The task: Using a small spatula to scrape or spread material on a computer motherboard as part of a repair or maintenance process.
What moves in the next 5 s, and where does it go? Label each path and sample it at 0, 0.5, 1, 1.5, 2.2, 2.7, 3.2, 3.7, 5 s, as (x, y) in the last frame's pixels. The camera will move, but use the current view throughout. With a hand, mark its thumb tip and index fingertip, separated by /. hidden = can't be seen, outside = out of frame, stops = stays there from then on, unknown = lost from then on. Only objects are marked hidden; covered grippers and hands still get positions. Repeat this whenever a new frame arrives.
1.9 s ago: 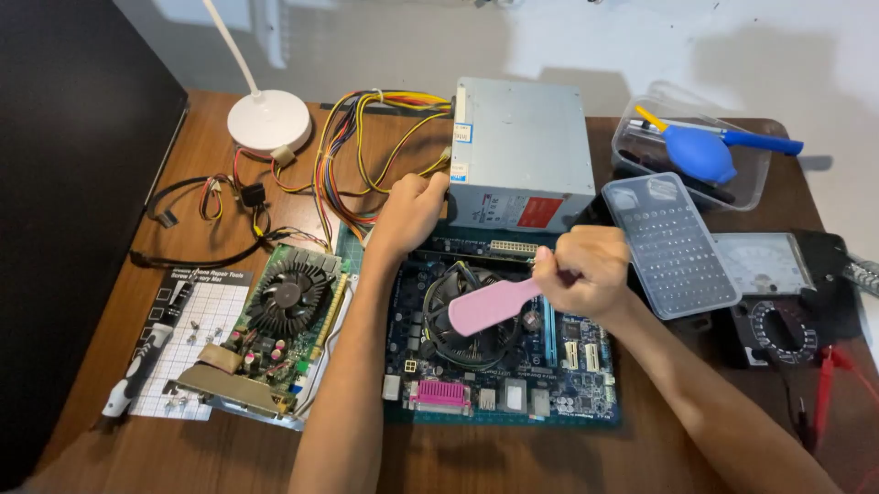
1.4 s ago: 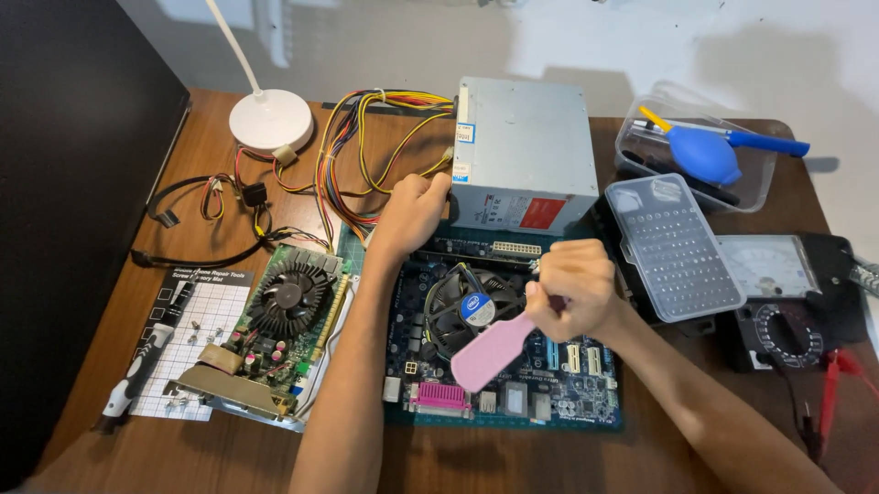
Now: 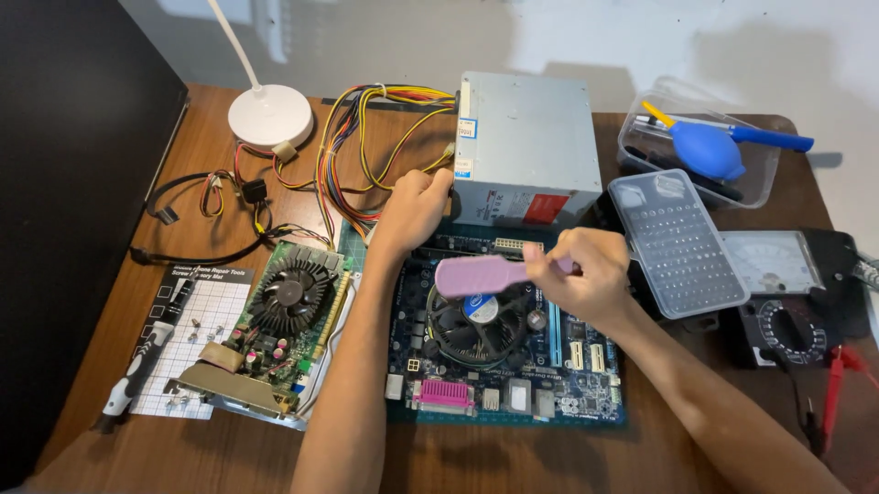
pink plastic brush: (497, 273) (484, 296) (483, 286) (497, 282) (498, 257) (497, 254) (498, 250) (513, 298) (523, 284)
right hand: (532, 242)/(564, 279) (502, 278)/(545, 288) (507, 266)/(546, 284) (526, 239)/(553, 275) (532, 223)/(556, 261) (532, 221)/(555, 258) (522, 225)/(550, 252) (520, 242)/(550, 275) (556, 234)/(585, 262)

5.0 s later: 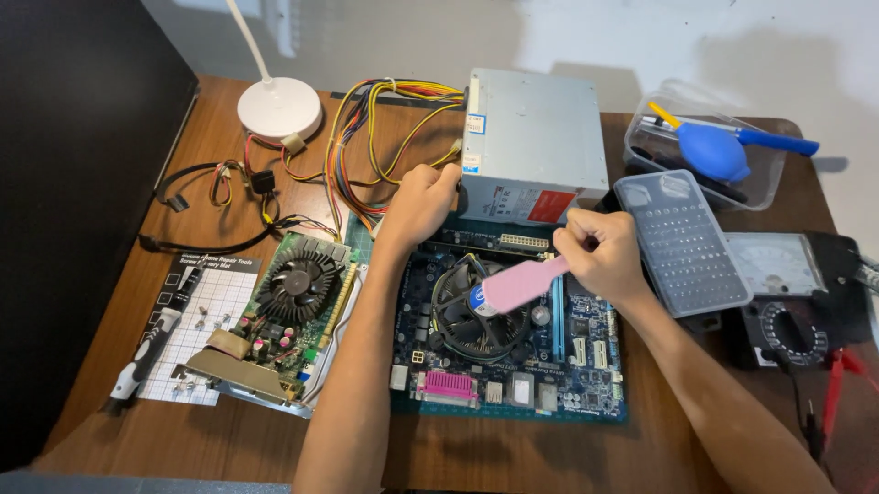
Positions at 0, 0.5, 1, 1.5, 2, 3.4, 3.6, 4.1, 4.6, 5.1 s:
pink plastic brush: (529, 280) (521, 287) (530, 289) (525, 283) (519, 287) (520, 302) (523, 318) (526, 320) (521, 304) (524, 322)
right hand: (562, 231)/(591, 259) (552, 233)/(578, 268) (564, 242)/(586, 262) (559, 232)/(579, 263) (543, 241)/(571, 270) (556, 245)/(574, 276) (551, 256)/(573, 283) (551, 255)/(576, 282) (550, 244)/(566, 273) (544, 258)/(567, 285)

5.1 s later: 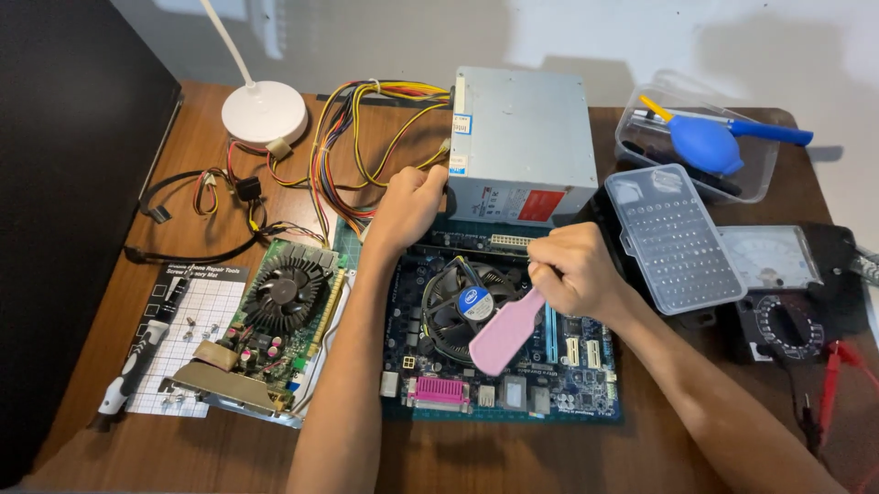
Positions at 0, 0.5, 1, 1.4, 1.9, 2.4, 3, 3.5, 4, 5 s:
pink plastic brush: (514, 325) (513, 308) (509, 316) (503, 282) (482, 264) (494, 248) (495, 276) (494, 269) stops
right hand: (532, 260)/(557, 286) (544, 247)/(570, 275) (538, 255)/(564, 281) (545, 238)/(568, 269) (498, 268)/(501, 264) (517, 261)/(502, 234) (516, 277)/(506, 272) (517, 272)/(507, 267) stops

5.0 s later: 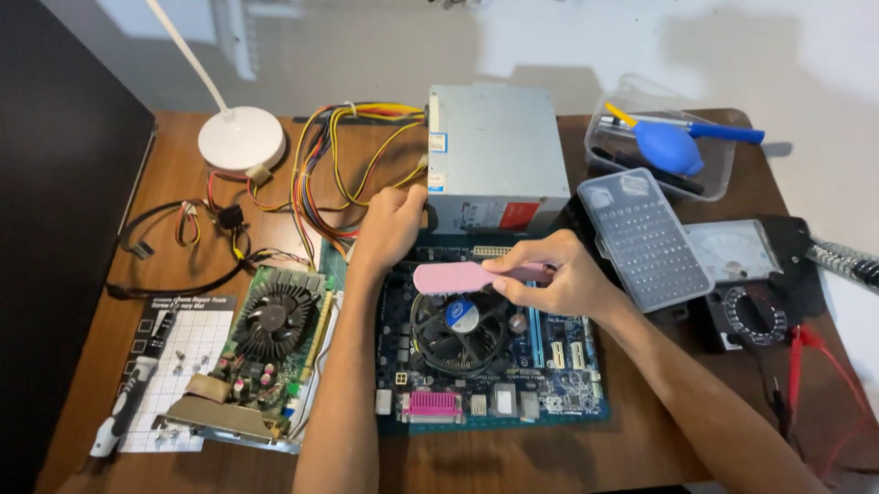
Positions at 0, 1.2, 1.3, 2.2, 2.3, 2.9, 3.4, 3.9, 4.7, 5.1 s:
pink plastic brush: (475, 276) (471, 290) (475, 275) (468, 305) (472, 293) (483, 275) (484, 274) (478, 277) (468, 275) (466, 278)
right hand: (495, 281)/(485, 274) (488, 297)/(480, 282) (494, 279)/(487, 265) (485, 312)/(482, 304) (487, 303)/(486, 297) (500, 271)/(494, 273) (503, 265)/(505, 280) (493, 275)/(495, 281) (483, 277)/(488, 284) (482, 281)/(490, 290)

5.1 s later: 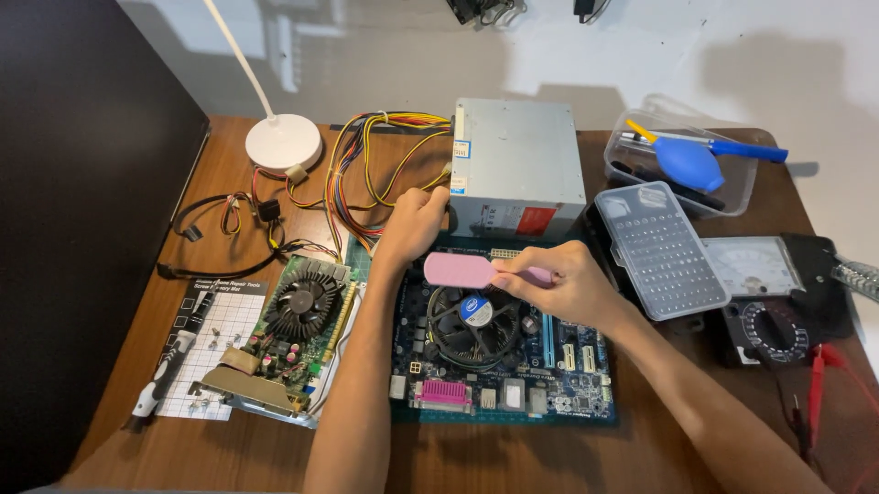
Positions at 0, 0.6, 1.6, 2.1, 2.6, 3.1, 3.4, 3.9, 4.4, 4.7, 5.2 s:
pink plastic brush: (482, 273) (491, 273) (492, 269) (495, 279) (488, 270) (491, 277) (492, 278) (492, 273) (492, 263) (497, 274) (499, 279)
right hand: (497, 277)/(504, 285) (505, 267)/(510, 279) (507, 268)/(535, 281) (510, 273)/(553, 285) (505, 264)/(547, 287) (507, 272)/(556, 290) (505, 273)/(554, 290) (506, 263)/(550, 291) (505, 258)/(525, 265) (509, 264)/(515, 274) (506, 270)/(548, 284)

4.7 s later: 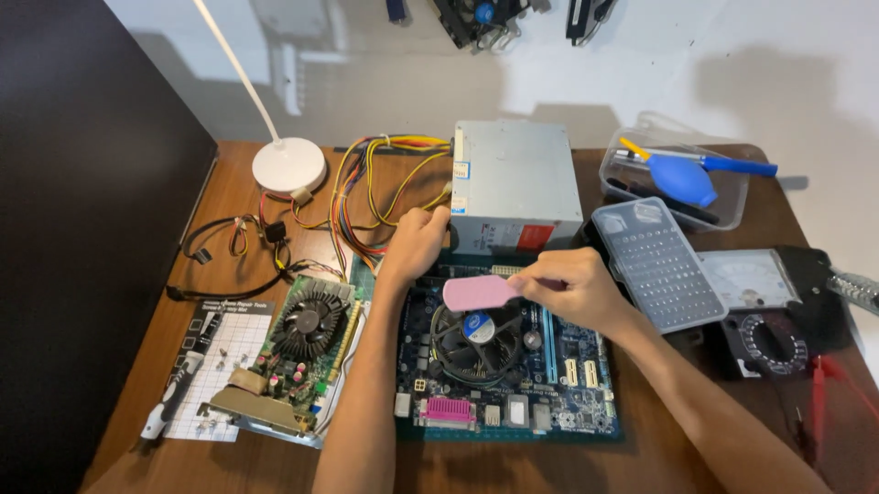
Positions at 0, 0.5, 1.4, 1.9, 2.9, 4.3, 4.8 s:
pink plastic brush: (499, 290) (500, 294) (502, 339) (485, 304) (501, 337) (514, 288) (500, 270)
right hand: (510, 280)/(516, 290) (507, 286)/(548, 298) (514, 297)/(553, 315) (500, 298)/(529, 306) (530, 287)/(556, 315) (541, 265)/(555, 286) (532, 243)/(548, 279)

